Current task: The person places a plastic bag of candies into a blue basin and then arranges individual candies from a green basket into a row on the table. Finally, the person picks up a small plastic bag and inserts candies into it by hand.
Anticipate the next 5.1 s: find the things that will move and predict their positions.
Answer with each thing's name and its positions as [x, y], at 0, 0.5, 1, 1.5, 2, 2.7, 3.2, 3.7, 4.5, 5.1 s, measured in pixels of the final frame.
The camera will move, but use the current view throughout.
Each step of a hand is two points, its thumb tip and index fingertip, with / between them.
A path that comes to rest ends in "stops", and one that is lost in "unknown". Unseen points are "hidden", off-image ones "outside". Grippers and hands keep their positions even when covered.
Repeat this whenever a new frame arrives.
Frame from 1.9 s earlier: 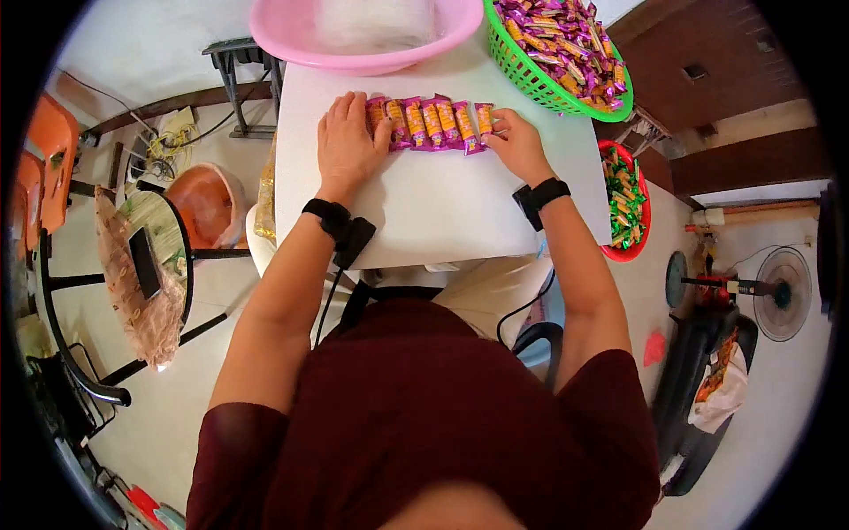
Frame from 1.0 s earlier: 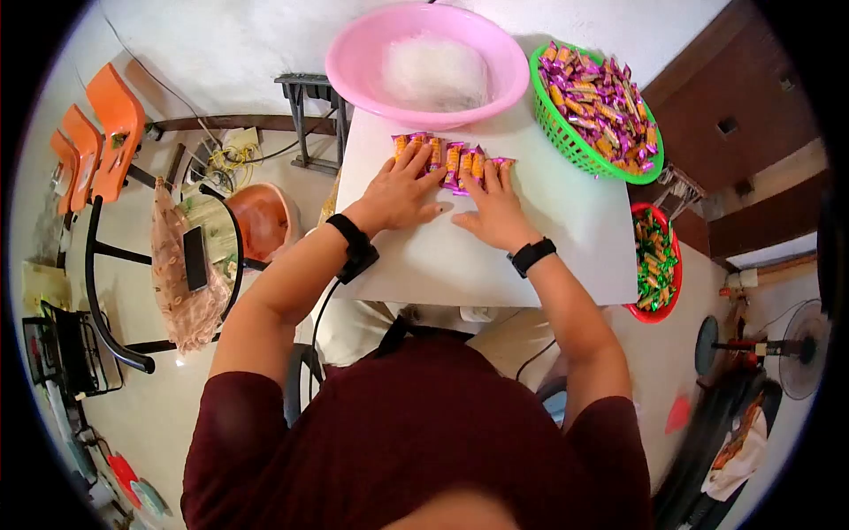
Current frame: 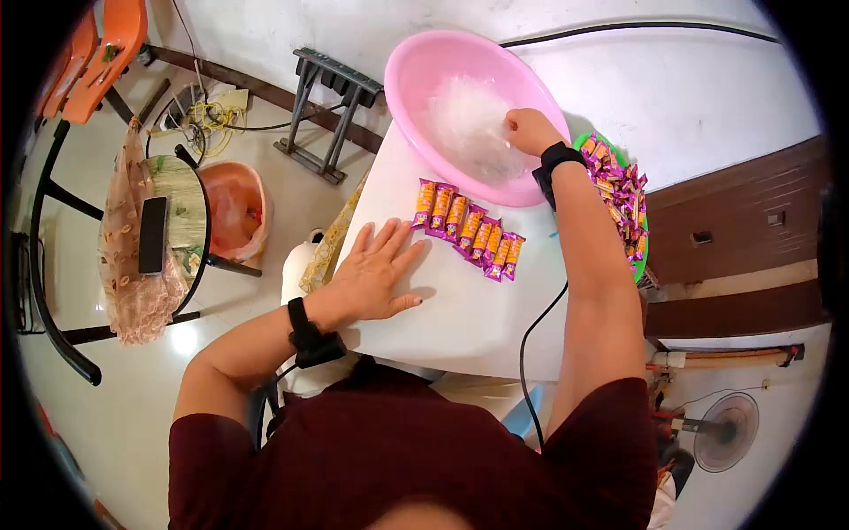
clear zip bag with white label: [488, 130] [568, 105] [561, 227] [581, 247] [568, 289] [567, 304] [546, 314] [534, 321] [528, 327] [525, 317]
clear zip bag: hidden hidden hidden [587, 232] [526, 145] [486, 150] stops
left hand: [416, 299]/[421, 241] [414, 297]/[421, 239] [515, 294]/[545, 270] [559, 212]/[553, 219] [490, 105]/[476, 93] [566, 328]/[557, 328] [544, 358]/[534, 351] [542, 355]/[529, 346] [537, 365]/[525, 351] [541, 335]/[530, 333]
right hand: [507, 134]/[508, 130] [592, 122]/[583, 116] [591, 237]/[576, 220] [587, 269]/[574, 268] [598, 305]/[582, 283] [594, 334]/[577, 326] [553, 343]/[543, 339] [561, 341]/[548, 339] [549, 341]/[542, 342] [525, 345]/[526, 348]

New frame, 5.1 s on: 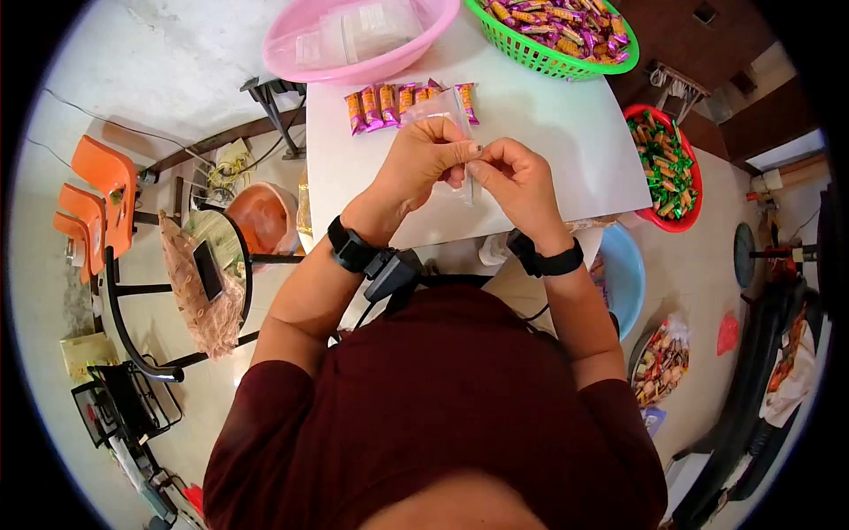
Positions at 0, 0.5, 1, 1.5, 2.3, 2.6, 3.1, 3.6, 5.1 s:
clear zip bag with white label: [443, 135] [454, 157] [459, 164] [466, 169] [469, 188] [471, 187] [463, 173] [458, 166] [459, 196]
left hand: [476, 144]/[464, 148] [472, 148]/[462, 155] [478, 154]/[475, 158] [475, 154]/[475, 162] [473, 164]/[469, 170] [473, 167]/[469, 171] [457, 151]/[453, 156] [474, 173]/[469, 176] [468, 173]/[465, 174]
right hand: [470, 165]/[478, 169] [488, 161]/[490, 166] [486, 165]/[486, 168] [489, 160]/[488, 171] [488, 162]/[486, 172] [490, 159]/[488, 170] [505, 148]/[493, 155] [483, 161]/[478, 170] [471, 177]/[464, 187]

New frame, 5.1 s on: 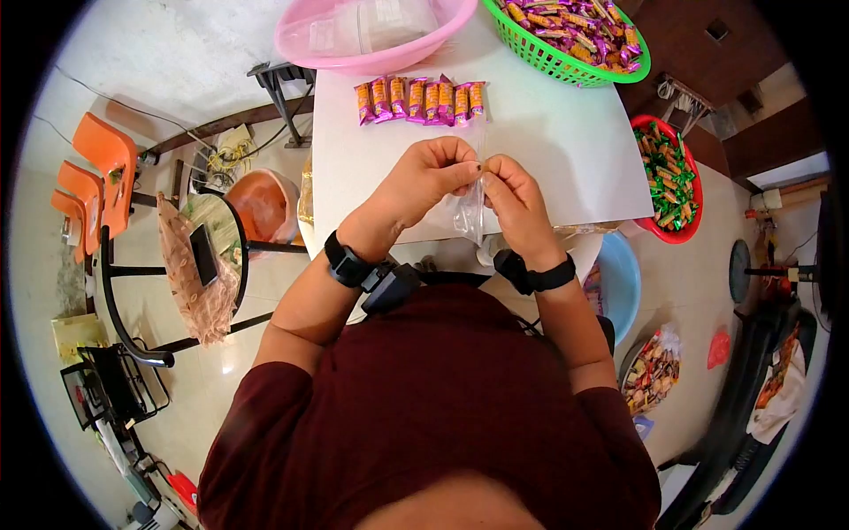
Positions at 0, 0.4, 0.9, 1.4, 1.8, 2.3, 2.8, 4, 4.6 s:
clear zip bag with white label: [468, 192] [463, 181] [451, 174] [466, 203] [471, 196] [484, 148] [534, 103] [499, 152] [500, 155]
purple and orange wrapped candy: [365, 102] [365, 102] [365, 102] [365, 102] [365, 102] [365, 102] [365, 102] [364, 100] [399, 125]
left hand: [478, 170]/[475, 171] [477, 178]/[471, 179] [479, 186]/[467, 183] [462, 166]/[461, 156] [458, 145]/[464, 131] [442, 129]/[451, 113] [489, 107]/[496, 95] [366, 104]/[347, 101] [381, 152]/[381, 135]
right hand: [482, 173]/[473, 183] [497, 169]/[492, 171] [487, 171]/[484, 176] [497, 163]/[495, 169] [478, 175]/[487, 158] [523, 156]/[532, 150] [583, 131]/[583, 116] [509, 193]/[511, 191] [513, 192]/[514, 192]

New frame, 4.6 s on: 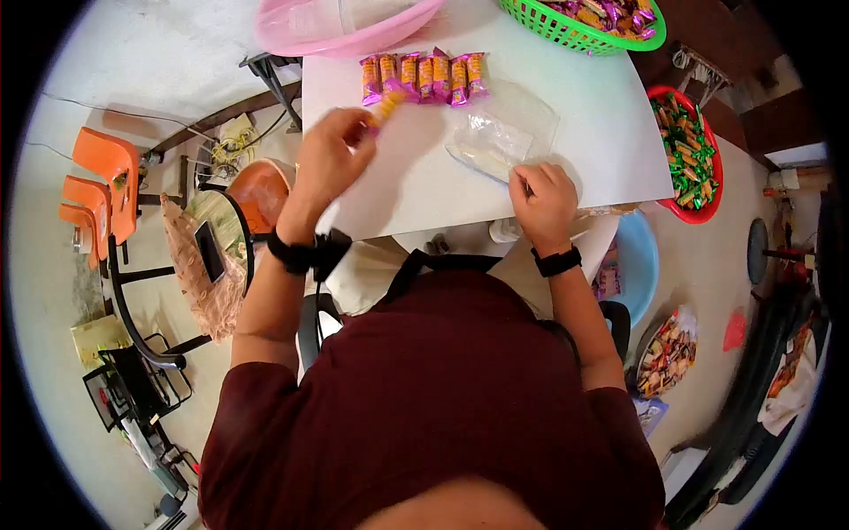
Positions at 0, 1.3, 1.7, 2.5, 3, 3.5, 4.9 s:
clear zip bag with white label: [503, 134] [536, 147] [539, 145] [524, 135] [527, 135] [532, 136] [548, 134]
purple and orange wrapped candy: [385, 109] [498, 142] [506, 118] [511, 103] stops
purple and orange wrapped candy: [370, 79] [370, 79] [370, 79] [370, 79] [367, 90] [496, 160] [537, 114]
left hand: [369, 139]/[369, 120] [482, 172]/[502, 148] [490, 150]/[497, 143] [435, 102]/[420, 84] [353, 112]/[344, 108] [473, 172]/[463, 164] [521, 133]/[541, 114]
right hand: [518, 174]/[520, 174] [527, 194]/[530, 196] [530, 191]/[530, 191] [526, 185]/[527, 181] [526, 180]/[529, 178] stops

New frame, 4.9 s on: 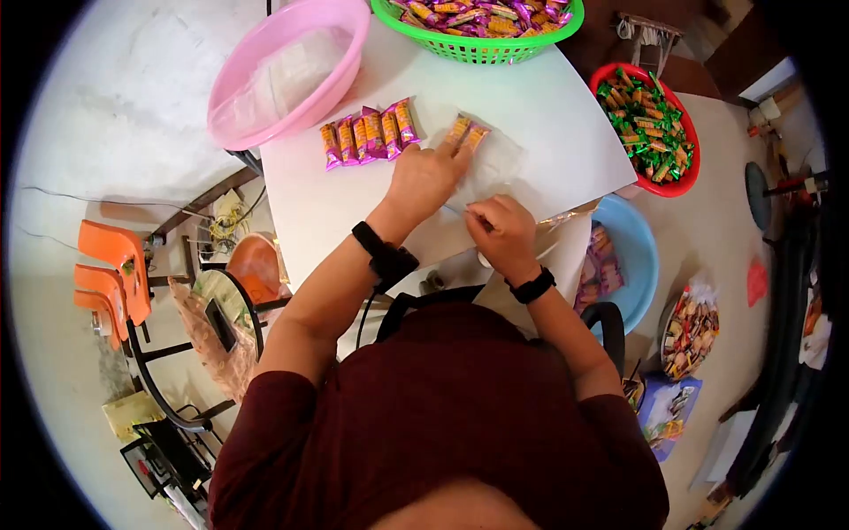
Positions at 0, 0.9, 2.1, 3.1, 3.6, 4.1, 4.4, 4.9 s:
clear zip bag with white label: [479, 162] [460, 167] [478, 164] [461, 162] [458, 164] [461, 164] [469, 161] [477, 161]
purple and orange wrapped candy: [332, 146] [325, 153] [468, 172] [479, 150] stops
purple and orange wrapped candy: [348, 140] [348, 140] [348, 140] [348, 140] [347, 142] [432, 214] [475, 182] [485, 179]
left hand: [455, 168]/[470, 144] [319, 173]/[312, 172] [451, 200]/[471, 179] [400, 171]/[399, 150] [346, 160]/[332, 164] [403, 236]/[395, 227] [458, 206]/[449, 201] [461, 205]/[480, 187]

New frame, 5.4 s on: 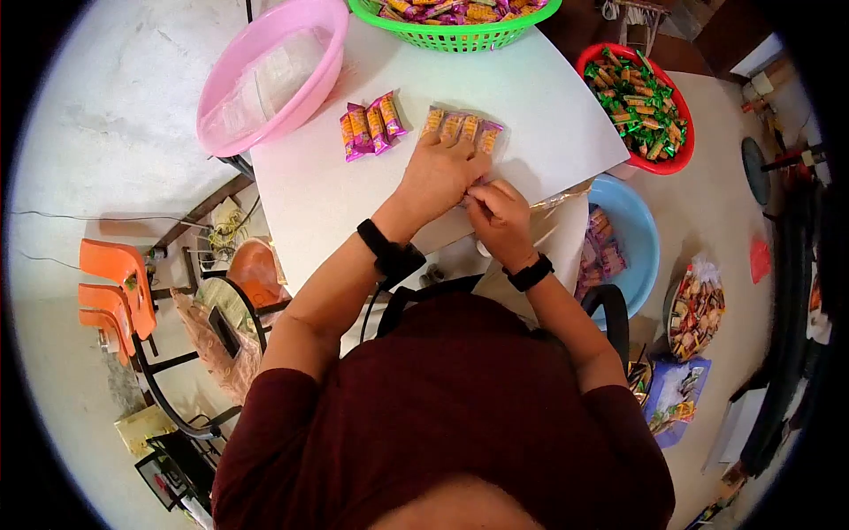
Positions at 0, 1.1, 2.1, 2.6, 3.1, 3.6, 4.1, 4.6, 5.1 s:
clear zip bag with white label: [459, 146] [434, 164] [452, 156] [457, 154] [462, 152] [456, 153] [450, 161] [450, 159] [462, 151]
purple and orange wrapped candy: [349, 135] [341, 141] [463, 176] [472, 162] [478, 154] stops
purple and orange wrapped candy: [361, 129] [361, 129] [361, 129] [361, 129] [361, 129] [361, 129] [352, 132] [417, 207] [450, 166]
left hand: [472, 168]/[483, 153] [337, 162]/[328, 158] [448, 205]/[447, 189] [446, 182]/[453, 163] [458, 176]/[462, 166] [438, 189]/[456, 171] [347, 156]/[337, 150] [392, 228]/[390, 215] [441, 183]/[438, 166]

